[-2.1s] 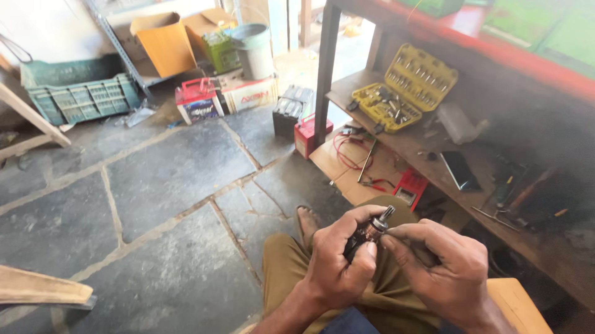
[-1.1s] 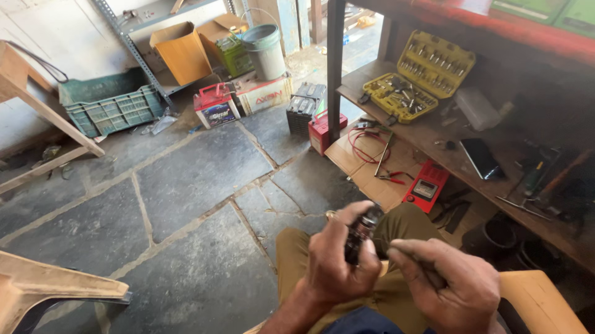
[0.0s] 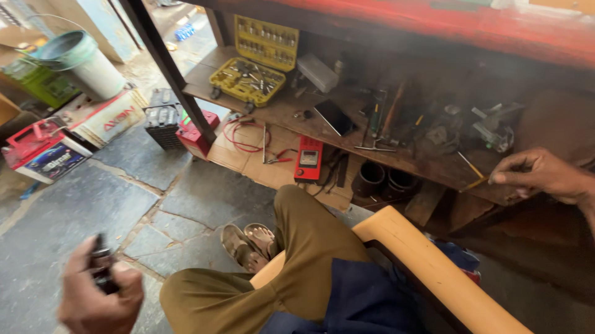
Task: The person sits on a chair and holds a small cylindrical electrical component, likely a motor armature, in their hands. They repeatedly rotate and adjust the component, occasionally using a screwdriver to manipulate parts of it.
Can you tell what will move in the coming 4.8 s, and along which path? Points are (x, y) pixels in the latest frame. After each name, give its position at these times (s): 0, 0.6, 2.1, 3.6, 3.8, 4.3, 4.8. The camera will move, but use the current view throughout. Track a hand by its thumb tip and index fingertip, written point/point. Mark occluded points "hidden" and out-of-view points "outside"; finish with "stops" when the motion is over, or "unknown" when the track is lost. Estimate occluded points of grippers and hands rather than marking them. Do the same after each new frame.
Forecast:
small motor armature with copper windings: (102, 266) hidden (231, 248) (177, 257) (195, 248) (183, 259) (187, 255)
green-handled screwdriver with yellow sleeve: (477, 172) (477, 172) hidden (215, 184) (204, 220) (242, 240) (241, 237)
left hand: (112, 264)/(86, 251) (35, 283)/(8, 271) (227, 250)/(230, 226) (170, 258)/(181, 233) (184, 248)/(193, 224) (174, 261)/(189, 236) (181, 257)/(191, 232)
right hand: (497, 177)/(494, 178) (472, 154)/(474, 154) (256, 262)/(252, 264) (275, 184)/(264, 178) (270, 206)/(248, 198) (284, 224)/(280, 227) (274, 218)/(272, 235)

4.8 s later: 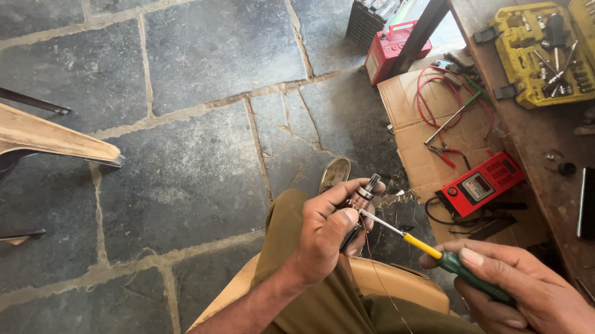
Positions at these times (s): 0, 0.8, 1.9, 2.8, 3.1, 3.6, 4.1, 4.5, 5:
small motor armature with copper windings: (356, 212) (375, 216) (357, 209) (393, 231) (387, 237) (382, 227) (380, 227) (395, 229) (400, 233)
green-handled screwdriver with yellow sleeve: (423, 247) (444, 247) outside hidden hidden hidden hidden hidden hidden
left hand: (352, 210)/(377, 187) (368, 218)/(389, 195) (362, 218)/(369, 194) (397, 241)/(405, 208) (383, 222)/(406, 209) (381, 207)/(402, 201) (364, 197)/(397, 202) (385, 224)/(411, 199) (390, 229)/(415, 204)
right hand: (470, 258)/(438, 262) (485, 257)/(462, 251) outside (420, 232)/(418, 220) (420, 222)/(412, 212) (424, 250)/(407, 225) (419, 260)/(397, 224) (436, 234)/(427, 213) (437, 226)/(430, 203)

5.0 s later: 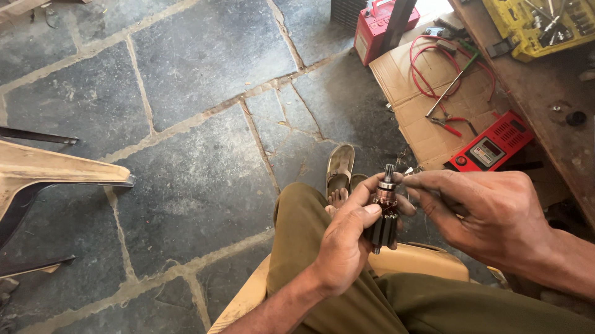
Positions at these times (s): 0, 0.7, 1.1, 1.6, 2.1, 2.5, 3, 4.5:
small motor armature with copper windings: (384, 210) (369, 210) (362, 213) (366, 211) (364, 211) (359, 207) (350, 197) (375, 204)
left hand: (372, 208)/(397, 178) (365, 206)/(388, 185) (352, 198)/(386, 186) (356, 193)/(382, 181) (356, 192)/(378, 176) (350, 188)/(363, 172) (337, 184)/(356, 165) (363, 182)/(387, 171)
right hand: (421, 197)/(409, 175) (423, 211)/(405, 193) (431, 243)/(391, 211) (418, 238)/(383, 211) (409, 240)/(386, 214) (407, 242)/(382, 215) (392, 245)/(380, 226) (388, 214)/(389, 196)

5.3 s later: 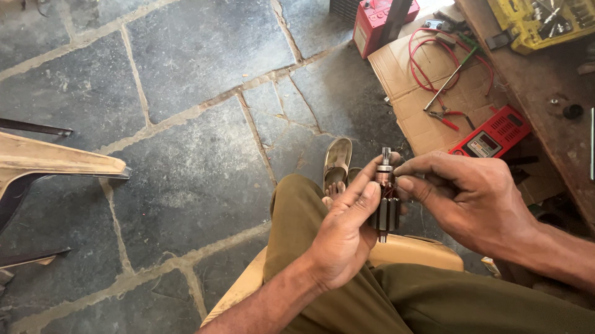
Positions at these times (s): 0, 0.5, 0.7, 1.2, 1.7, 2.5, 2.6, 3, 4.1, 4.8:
small motor armature with copper windings: (385, 199) (386, 199) (379, 196) (367, 204) (364, 204) (356, 196) (352, 196) (356, 196) (374, 204) (381, 210)
left hand: (371, 184)/(391, 158) (375, 189)/(390, 158) (377, 191)/(390, 164) (358, 180)/(388, 178) (352, 181)/(375, 177) (341, 174)/(358, 171) (340, 172)/(355, 173) (344, 173)/(358, 170) (336, 171)/(381, 165) (343, 181)/(379, 169)
right hand: (404, 183)/(402, 169) (402, 185)/(412, 178) (398, 192)/(402, 183) (404, 211)/(389, 192) (407, 231)/(388, 207) (397, 240)/(382, 221) (395, 243)/(379, 226) (395, 241)/(376, 224) (396, 226)/(396, 211) (393, 204)/(392, 190)

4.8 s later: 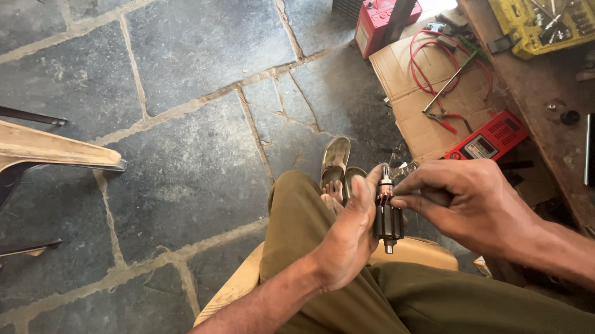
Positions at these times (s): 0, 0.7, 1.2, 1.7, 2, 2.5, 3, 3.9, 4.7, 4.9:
small motor armature with copper windings: (388, 211) (391, 211) (390, 211) (370, 199) (361, 191) (353, 190) (354, 190) (378, 206) (383, 203) (387, 204)
left hand: (354, 180)/(386, 170) (363, 192)/(390, 164) (383, 199)/(387, 165) (363, 177)/(381, 161) (348, 168)/(369, 151) (340, 168)/(356, 154) (347, 172)/(358, 155) (377, 181)/(388, 168) (374, 187)/(382, 158) (381, 187)/(390, 157)
right hand: (399, 206)/(399, 191) (407, 189)/(414, 176) (403, 192)/(418, 187) (401, 204)/(398, 192) (415, 222)/(388, 199) (399, 241)/(378, 220) (392, 239)/(377, 223) (398, 223)/(389, 206) (402, 190)/(405, 178) (406, 182)/(408, 171)

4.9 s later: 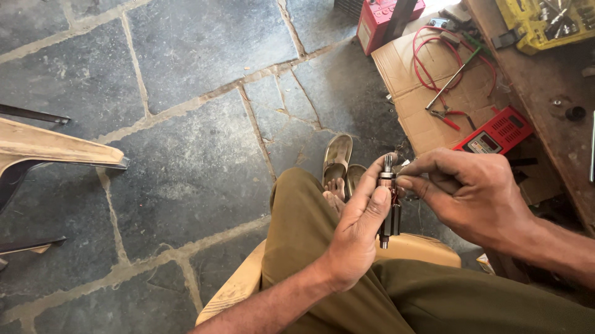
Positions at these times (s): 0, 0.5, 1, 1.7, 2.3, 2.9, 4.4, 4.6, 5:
small motor armature with copper windings: (388, 204) (388, 199) (377, 192) (357, 182) (365, 196) (376, 201) (390, 202) (379, 194) (365, 184)
left hand: (382, 187)/(390, 157) (386, 189)/(391, 158) (361, 174)/(379, 151) (341, 161)/(360, 151) (362, 173)/(359, 162) (371, 177)/(369, 168) (383, 183)/(391, 164) (366, 173)/(381, 156) (346, 159)/(368, 149)
right hand: (407, 182)/(409, 171) (405, 184)/(415, 179) (413, 199)/(397, 180) (410, 228)/(391, 209) (402, 241)/(384, 225) (404, 217)/(397, 207) (408, 176)/(419, 174) (407, 175)/(416, 174) (414, 171)/(403, 152)

